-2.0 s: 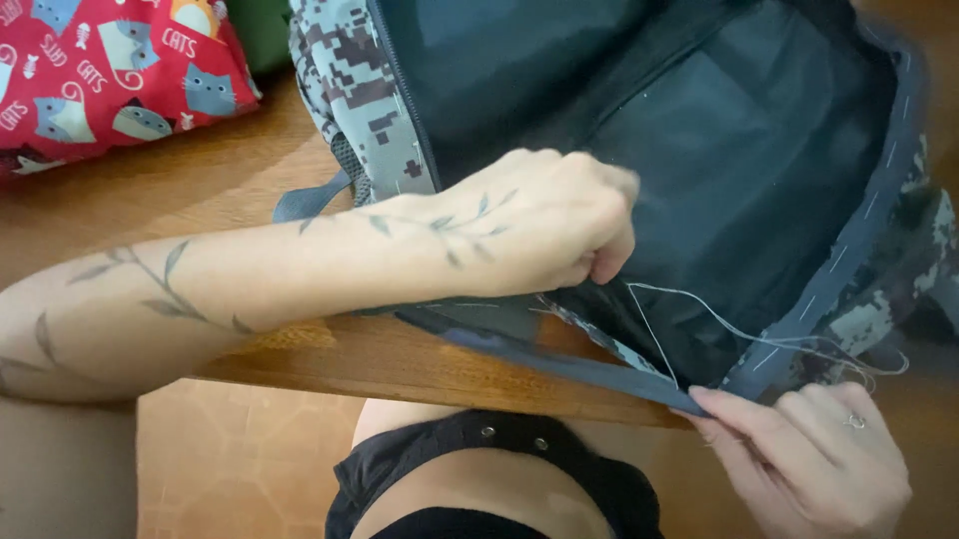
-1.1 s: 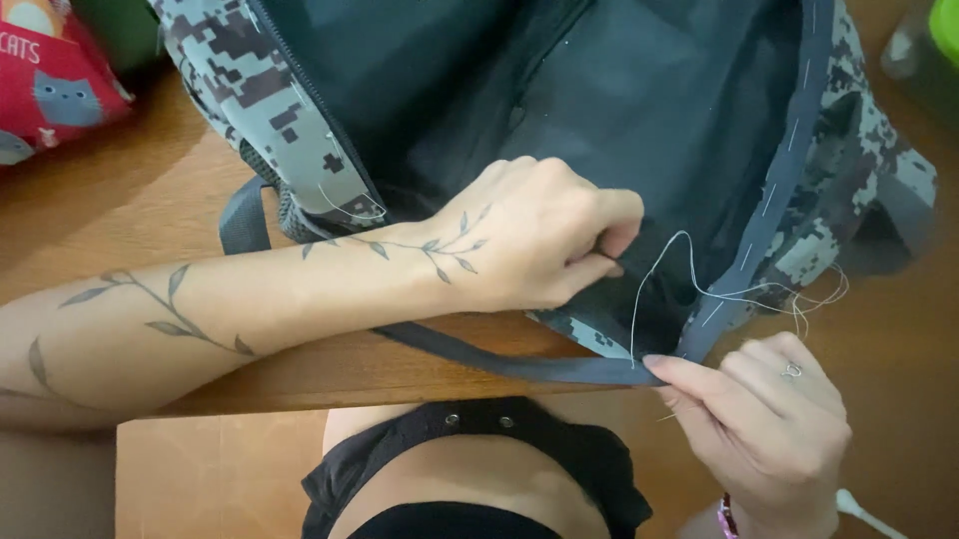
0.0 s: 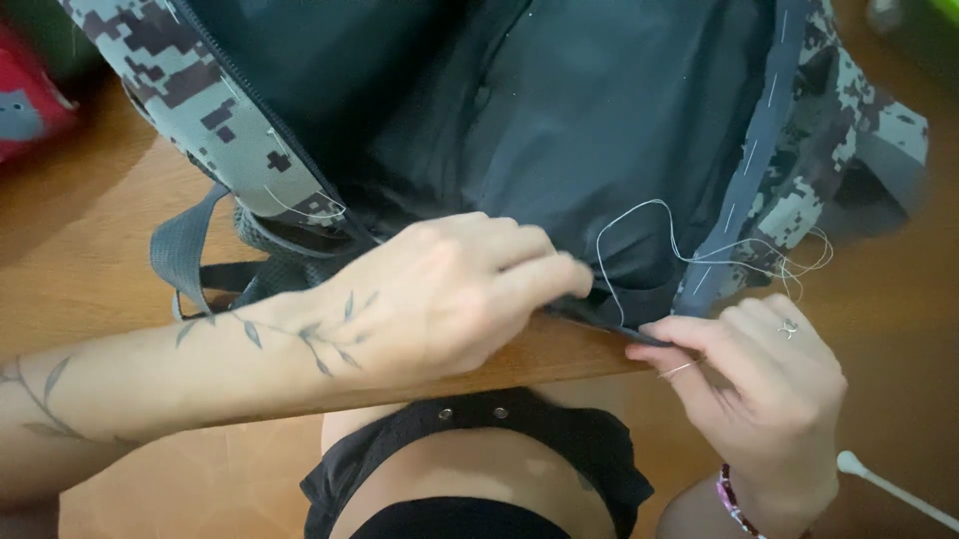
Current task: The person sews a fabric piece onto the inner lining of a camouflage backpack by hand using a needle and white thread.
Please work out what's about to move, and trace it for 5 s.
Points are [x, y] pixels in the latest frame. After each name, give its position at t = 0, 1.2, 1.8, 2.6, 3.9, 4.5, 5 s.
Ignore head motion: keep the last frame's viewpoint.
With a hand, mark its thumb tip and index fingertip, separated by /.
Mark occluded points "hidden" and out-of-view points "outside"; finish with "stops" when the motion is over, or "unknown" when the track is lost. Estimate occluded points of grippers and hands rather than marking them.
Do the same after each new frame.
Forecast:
camouflage backpack: [502, 135] [510, 127] [513, 124] [498, 122] [488, 152] [480, 168] [484, 169]
sewing needle with white thread: [772, 266] [772, 266] [772, 266] [772, 266] [780, 294] [607, 284] [606, 292]
gray fabric strip: [659, 332] [651, 261] [656, 253] [659, 263] [652, 290] [614, 287] [611, 288]
left hand: [536, 290]/[574, 287] [391, 222]/[400, 255] [476, 332]/[435, 269] [594, 300]/[598, 275] [584, 310]/[572, 301] [569, 307]/[559, 304] [572, 297]/[555, 302]
right hand: [629, 340]/[656, 335] [689, 255]/[695, 270] [692, 247]/[695, 270] [687, 253]/[690, 285] [760, 422]/[788, 437] [668, 296]/[632, 296] [674, 305]/[649, 310]

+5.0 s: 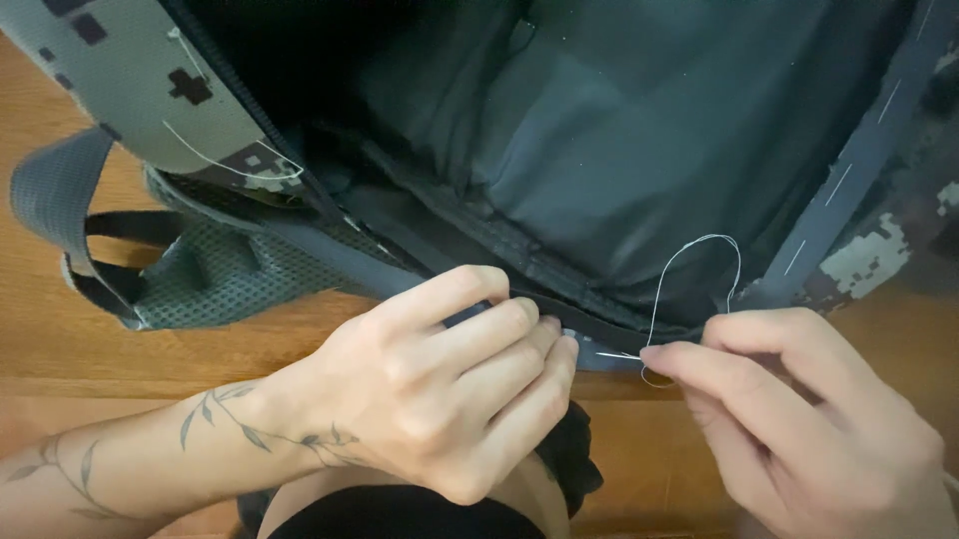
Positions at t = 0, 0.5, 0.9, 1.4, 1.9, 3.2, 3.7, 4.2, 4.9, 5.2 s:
camouflage backpack: [487, 157] [485, 162] [492, 166] [512, 139] [533, 135] [526, 96] [518, 102] [517, 130] [537, 131] [528, 129]
sewing needle with white thread: [620, 356] [616, 353] [603, 351] [634, 318] [638, 298] [618, 332] [612, 340] [611, 377] [630, 369] [647, 376]
gray fabric strip: [629, 356] [621, 361] [615, 365] [610, 331] [608, 319] [608, 326] [610, 349] [613, 376] [627, 374] [671, 379]
left hand: [577, 362]/[551, 352] [582, 362]/[554, 354] [590, 347]/[559, 350] [563, 315]/[570, 327] [563, 306]/[569, 310] [566, 341]/[536, 381] [538, 366]/[521, 375] [535, 507]/[533, 390] [602, 397]/[586, 347] [606, 376]/[579, 369]
right hand: [690, 364]/[659, 362] [686, 363]/[652, 361] [687, 335]/[632, 347] [654, 317]/[647, 328] [661, 300]/[657, 317] [612, 338]/[705, 436] [569, 355]/[640, 342] [615, 365]/[614, 400] [635, 364]/[639, 375] [667, 388]/[721, 381]

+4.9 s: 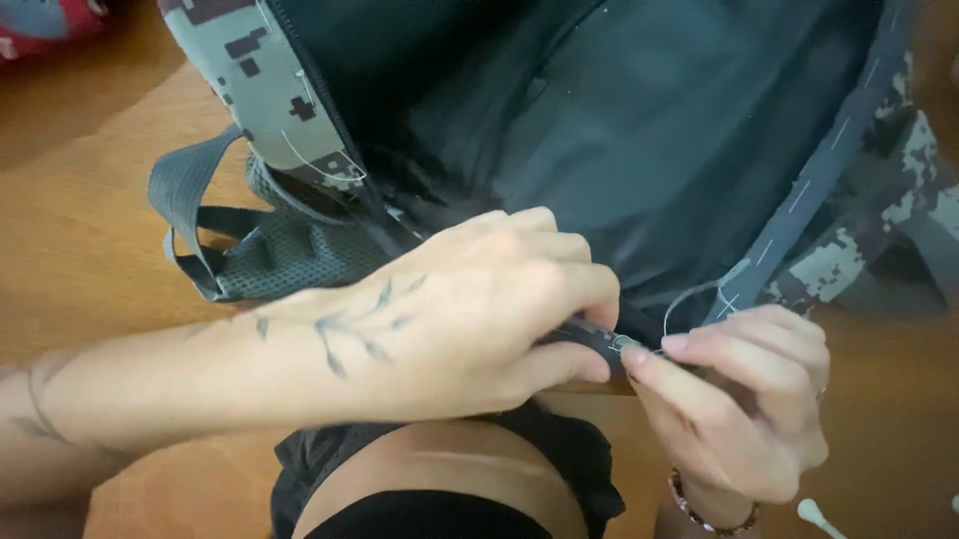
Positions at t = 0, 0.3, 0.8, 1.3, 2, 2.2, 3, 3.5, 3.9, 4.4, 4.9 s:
camouflage backpack: [547, 150] [539, 145] [522, 134] [512, 145] [514, 142] [515, 142] [516, 149] [528, 144] [525, 135] [517, 131] [527, 126]
sewing needle with white thread: [623, 346] [635, 344] [622, 343] [611, 346] [617, 350] [615, 348] [656, 336] [668, 324] [633, 330] [635, 299] [655, 329]
gray fabric strip: [622, 352] [657, 351] [637, 351] [623, 352] [633, 346] [637, 351] [648, 347] [674, 337] [625, 338] [651, 314] [645, 307]
left hand: [599, 371]/[587, 330] [602, 349]/[579, 344] [589, 333]/[575, 341] [578, 325]/[570, 328] [585, 325]/[576, 335] [579, 323]/[572, 333] [582, 326]/[573, 333] [601, 325]/[597, 334] [604, 322]/[599, 325] [604, 305]/[604, 307] [605, 303]/[605, 306]
right hand: [628, 343]/[632, 354] [655, 362]/[701, 355] [653, 367]/[663, 362] [615, 357]/[643, 360] [650, 351]/[647, 364] [646, 358]/[676, 361] [780, 373]/[705, 345] [854, 422]/[829, 404] [643, 335]/[648, 342] [722, 296]/[681, 275] [692, 352]/[683, 290]

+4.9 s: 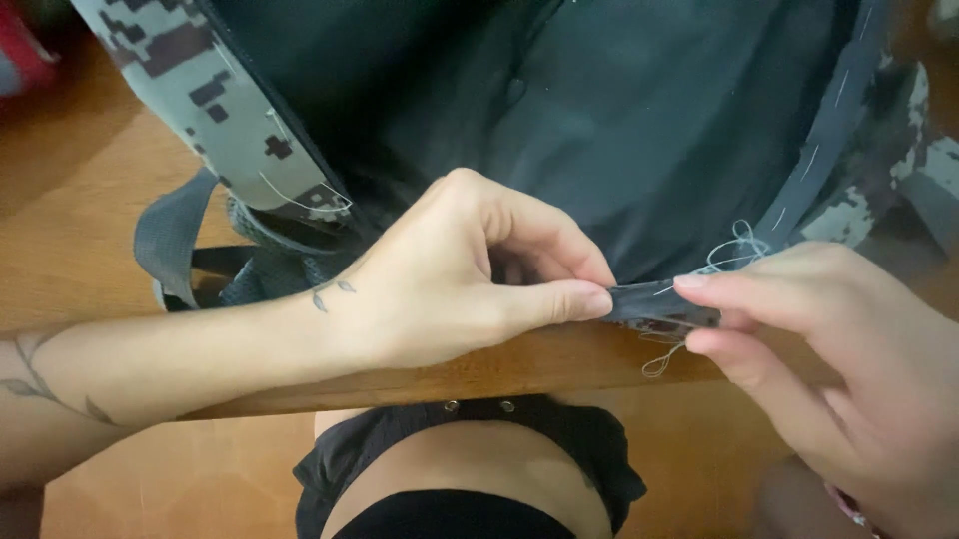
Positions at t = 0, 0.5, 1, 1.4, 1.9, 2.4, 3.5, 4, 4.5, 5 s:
sewing needle with white thread: [667, 317] [636, 322] [642, 325] [644, 306] [640, 299] [627, 291] [632, 290] [632, 289] [635, 305] [590, 315]
gray fabric strip: [656, 299] [656, 290] [659, 289] [659, 290] [662, 285] [668, 274] [625, 294] [620, 294] [618, 310] [616, 307]
left hand: [616, 300]/[615, 302] [612, 301]/[611, 294] [611, 301]/[608, 296] [611, 303]/[610, 298] [610, 301]/[611, 290] [608, 296]/[611, 289] [574, 324]/[581, 279] [571, 321]/[573, 285] [568, 305]/[576, 313] [579, 309]/[592, 311]
right hand: [707, 337]/[691, 275] [694, 279]/[669, 307] [687, 314]/[678, 309] [724, 283]/[682, 301] [759, 289]/[667, 297] [660, 302]/[649, 300] [660, 276]/[663, 292] [659, 273]/[662, 292] [660, 280]/[655, 300] [609, 293]/[643, 285]

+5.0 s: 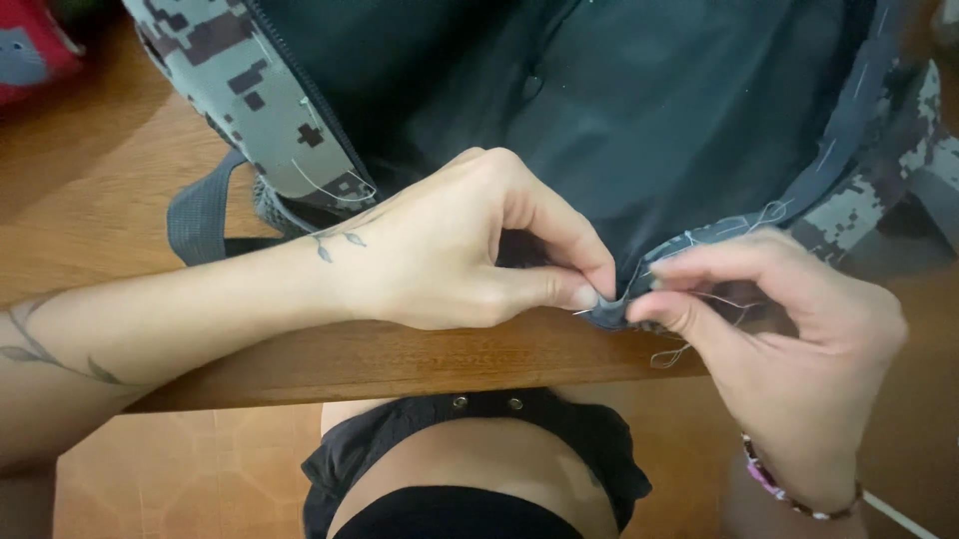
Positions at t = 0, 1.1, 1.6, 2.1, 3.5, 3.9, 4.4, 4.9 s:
camouflage backpack: [539, 120] outside [541, 19] [526, 30] [481, 48] [484, 55] [480, 62] [473, 63]
sewing needle with white thread: [602, 307] [719, 359] [600, 290] [602, 276] [594, 259] [548, 268] [544, 294] [560, 276]
gray fabric strip: [629, 296] [630, 293] [587, 301] [576, 296] [561, 267] [568, 260] [555, 269] [550, 267]
left hand: [594, 298]/[606, 301] [577, 291]/[544, 257] [537, 290]/[567, 275] [536, 313]/[511, 295] [513, 260]/[516, 261] [512, 252]/[513, 256] [509, 258]/[509, 259] [506, 262]/[506, 262]
right hand: [621, 285]/[654, 277] [906, 445]/[843, 410] [618, 295]/[618, 302] [630, 282]/[616, 302] [625, 257]/[614, 275] [673, 256]/[638, 239] [571, 300]/[576, 313] [589, 283]/[584, 302]

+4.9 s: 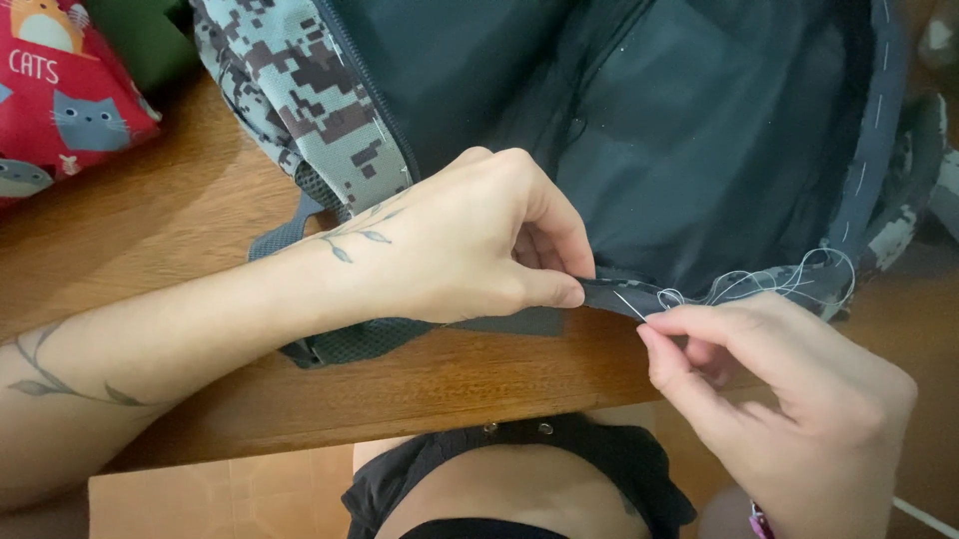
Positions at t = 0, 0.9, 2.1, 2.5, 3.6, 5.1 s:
camouflage backpack: [577, 135] [583, 125] [583, 133] [598, 105] [661, 116] [661, 116]
sewing needle with white thread: [631, 307] [616, 295] [579, 299] [581, 285] [830, 402] [724, 342]
gray fabric strip: [632, 302] [608, 296] [614, 287] [643, 277] [746, 327] [746, 327]
left hand: [582, 297]/[578, 296] [569, 302]/[575, 293] [562, 290]/[587, 299] [571, 288]/[587, 295] [591, 472]/[602, 434] [590, 362]/[560, 371]
right hand: [659, 313]/[658, 331] [644, 291]/[638, 301] [609, 285]/[639, 275] [571, 302]/[579, 289] outside [871, 317]/[822, 271]

